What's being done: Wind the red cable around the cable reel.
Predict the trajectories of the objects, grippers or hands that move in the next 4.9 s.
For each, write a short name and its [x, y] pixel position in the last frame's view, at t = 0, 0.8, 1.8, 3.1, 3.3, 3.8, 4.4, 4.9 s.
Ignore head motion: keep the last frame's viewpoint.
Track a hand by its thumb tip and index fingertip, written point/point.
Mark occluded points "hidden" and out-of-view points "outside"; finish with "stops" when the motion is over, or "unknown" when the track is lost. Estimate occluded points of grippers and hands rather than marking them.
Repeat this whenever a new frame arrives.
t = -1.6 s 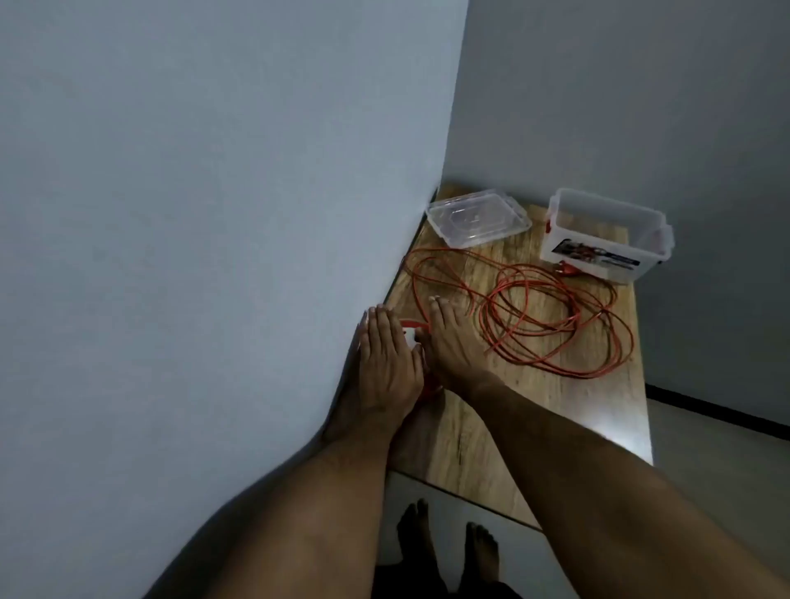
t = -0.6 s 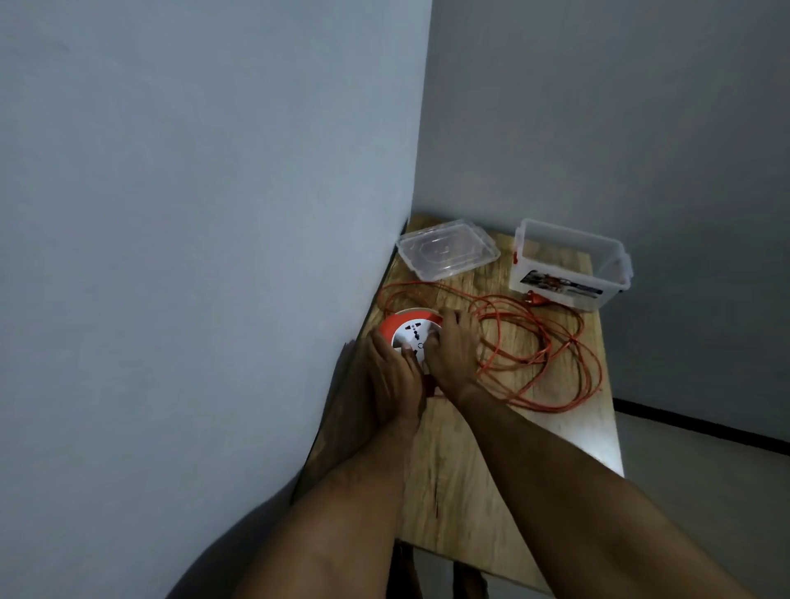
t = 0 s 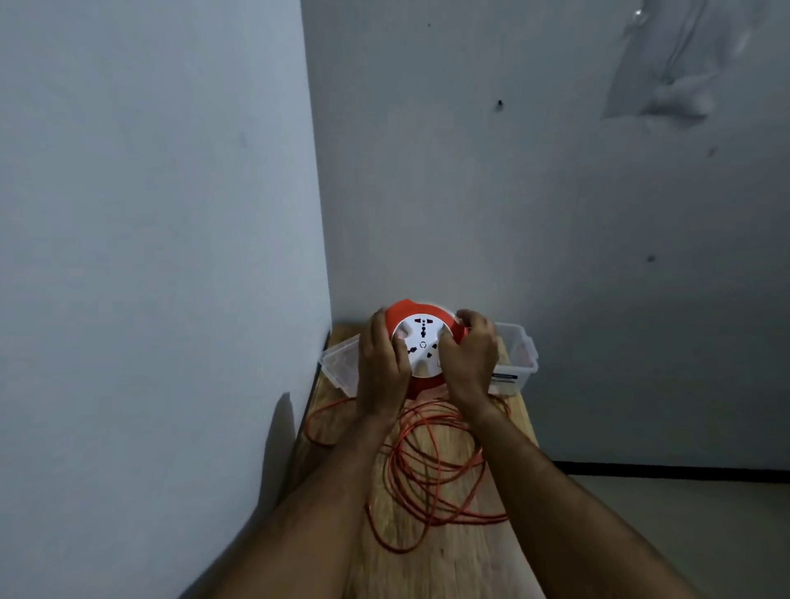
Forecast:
red and white cable reel: [422, 346] [456, 331] [458, 343] [466, 336] [462, 333] [459, 334] [458, 332] [452, 331]
left hand: [403, 336]/[386, 315] [483, 292]/[465, 293] [495, 308]/[471, 303] [495, 297]/[465, 299] [490, 294]/[461, 299] [486, 292]/[461, 297] [489, 289]/[460, 297] [479, 292]/[456, 295]
right hand: [444, 329]/[457, 313] [483, 330]/[505, 312] [472, 321]/[476, 336] [463, 313]/[489, 328] [471, 310]/[480, 327] [459, 366]/[446, 335] [447, 336]/[476, 307] [447, 325]/[472, 320]

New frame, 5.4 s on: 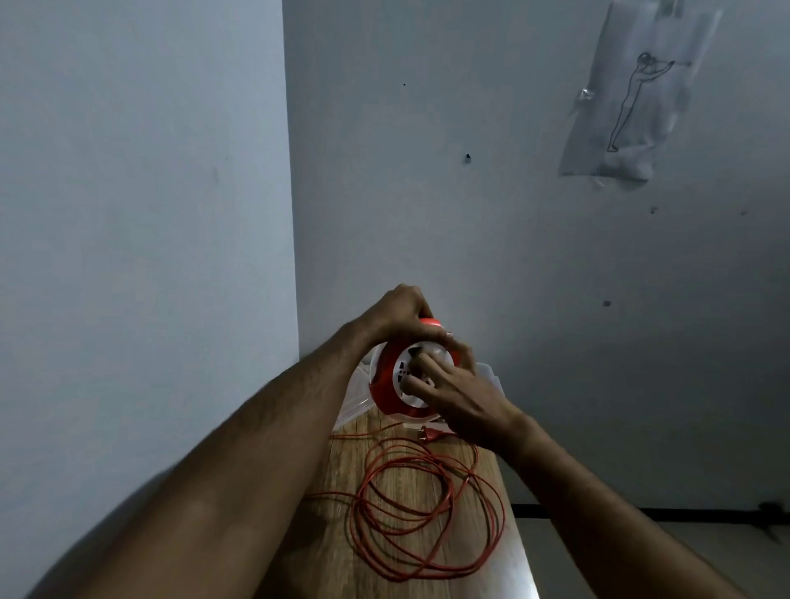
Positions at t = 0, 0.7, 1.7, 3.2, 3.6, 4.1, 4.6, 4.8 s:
red and white cable reel: [417, 372] [409, 374] [406, 389] [397, 491] [388, 502] [392, 494] [401, 504] [399, 496]
left hand: [449, 331]/[429, 332] [440, 333]/[422, 334] [434, 352]/[415, 350] [422, 446]/[393, 454] [420, 450]/[399, 454] [424, 446]/[404, 449] [436, 466]/[407, 466] [426, 451]/[405, 453]
right hand: [434, 399]/[405, 380] [424, 379]/[409, 366] [424, 383]/[437, 375] [396, 473]/[411, 473] [413, 534]/[387, 502] [391, 514]/[402, 477] [414, 474]/[423, 505] [399, 485]/[411, 490]

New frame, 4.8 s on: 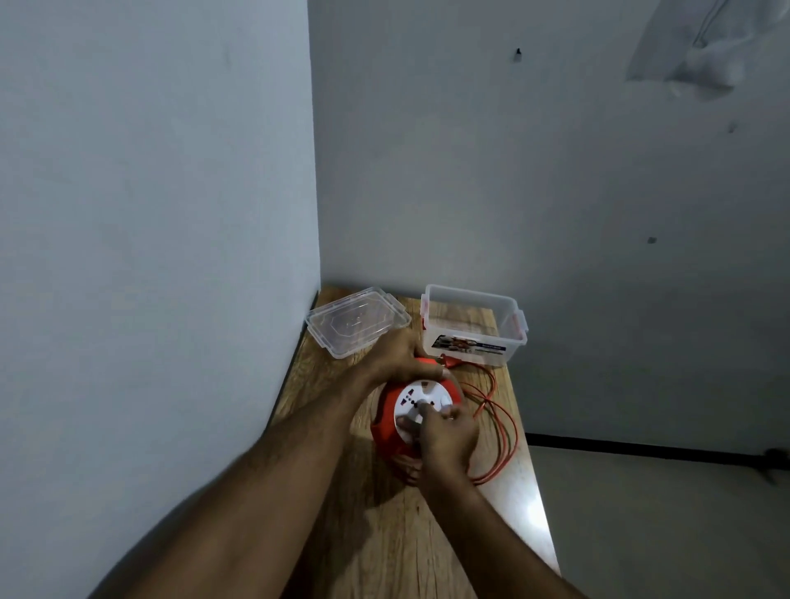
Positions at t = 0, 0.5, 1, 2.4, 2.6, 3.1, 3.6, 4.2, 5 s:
red and white cable reel: [418, 411] [407, 408] [404, 410] [409, 394] [408, 403] [412, 397] [416, 398] [404, 391] [410, 394]
left hand: [448, 373]/[426, 374] [438, 367]/[418, 367] [433, 368]/[417, 368] [435, 352]/[414, 355] [440, 362]/[418, 365] [442, 354]/[423, 356] [453, 364]/[418, 367] [430, 350]/[410, 353] [438, 352]/[422, 355]
right hand: [419, 401]/[431, 406] [418, 442]/[412, 420] [430, 432]/[415, 418] [421, 420]/[420, 417] [425, 421]/[424, 411] [404, 419]/[417, 405] [423, 368]/[422, 390] [415, 415]/[423, 415] [403, 409]/[421, 404]

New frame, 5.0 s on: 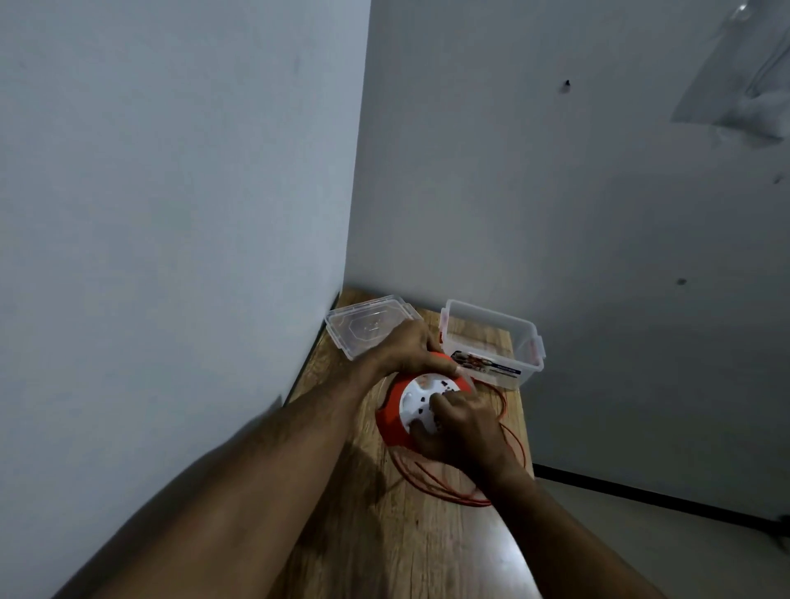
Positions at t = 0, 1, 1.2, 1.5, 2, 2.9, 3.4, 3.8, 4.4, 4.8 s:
red and white cable reel: [425, 405] [430, 400] [428, 406] [429, 413] [445, 396] [434, 408] [444, 395] [441, 400] [437, 403] [439, 396]
left hand: [457, 367]/[441, 368] [455, 360]/[434, 366] [461, 368]/[442, 371] [465, 374]/[445, 373] [480, 363]/[456, 361] [465, 367]/[447, 368] [472, 357]/[452, 357] stops
right hand: [417, 419]/[435, 417] [440, 427]/[443, 422] [443, 438]/[441, 419] [438, 440]/[446, 424] [459, 373]/[459, 388] [446, 443]/[447, 414] [428, 390]/[440, 408] [454, 376]/[446, 396] [447, 434]/[448, 410] [424, 412]/[435, 415]

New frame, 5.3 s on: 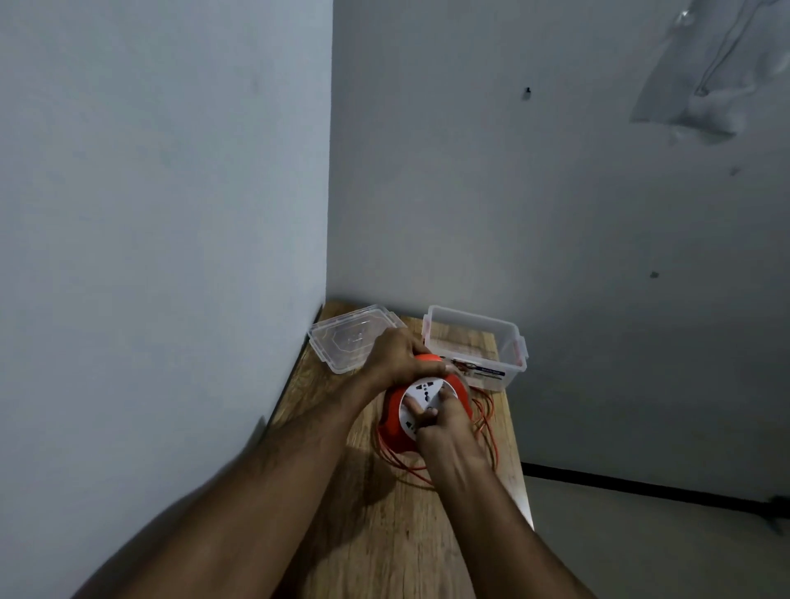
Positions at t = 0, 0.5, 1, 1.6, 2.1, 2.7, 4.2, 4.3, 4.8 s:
right hand: [442, 382]/[444, 412] [426, 440]/[427, 420] [423, 427]/[418, 402] [412, 388]/[417, 398] [437, 392]/[445, 396] [423, 440]/[421, 405] [427, 451]/[414, 406] [423, 450]/[414, 405] [402, 413]/[417, 403]

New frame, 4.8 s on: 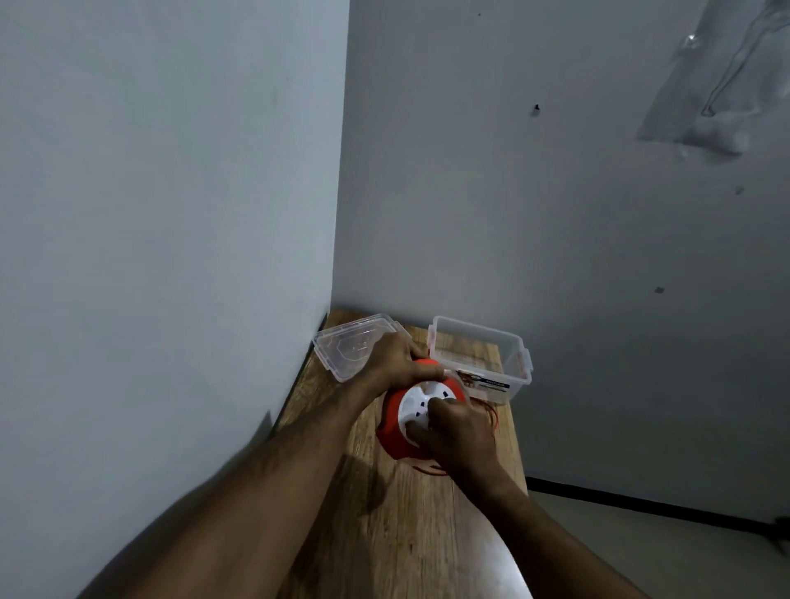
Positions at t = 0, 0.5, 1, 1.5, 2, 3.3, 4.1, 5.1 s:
red and white cable reel: [422, 411] [426, 415] [422, 404] [417, 419] [429, 396] [413, 427] [419, 414] [419, 410]
red cable with plug: [490, 417] [490, 417] [490, 417] [459, 439] [428, 462] [493, 414] stops
left hand: [447, 369]/[430, 374] [460, 380]/[444, 371] [443, 360]/[426, 361] [442, 374]/[429, 380] [453, 353]/[433, 361] [437, 382]/[432, 387] [448, 374]/[430, 378] [446, 366]/[427, 372]
right hand: [408, 425]/[423, 415] [441, 389]/[454, 438] [412, 456]/[413, 412] [429, 444]/[411, 411] [413, 396]/[426, 397] [431, 455]/[403, 417] [401, 422]/[417, 414] [430, 448]/[417, 416]

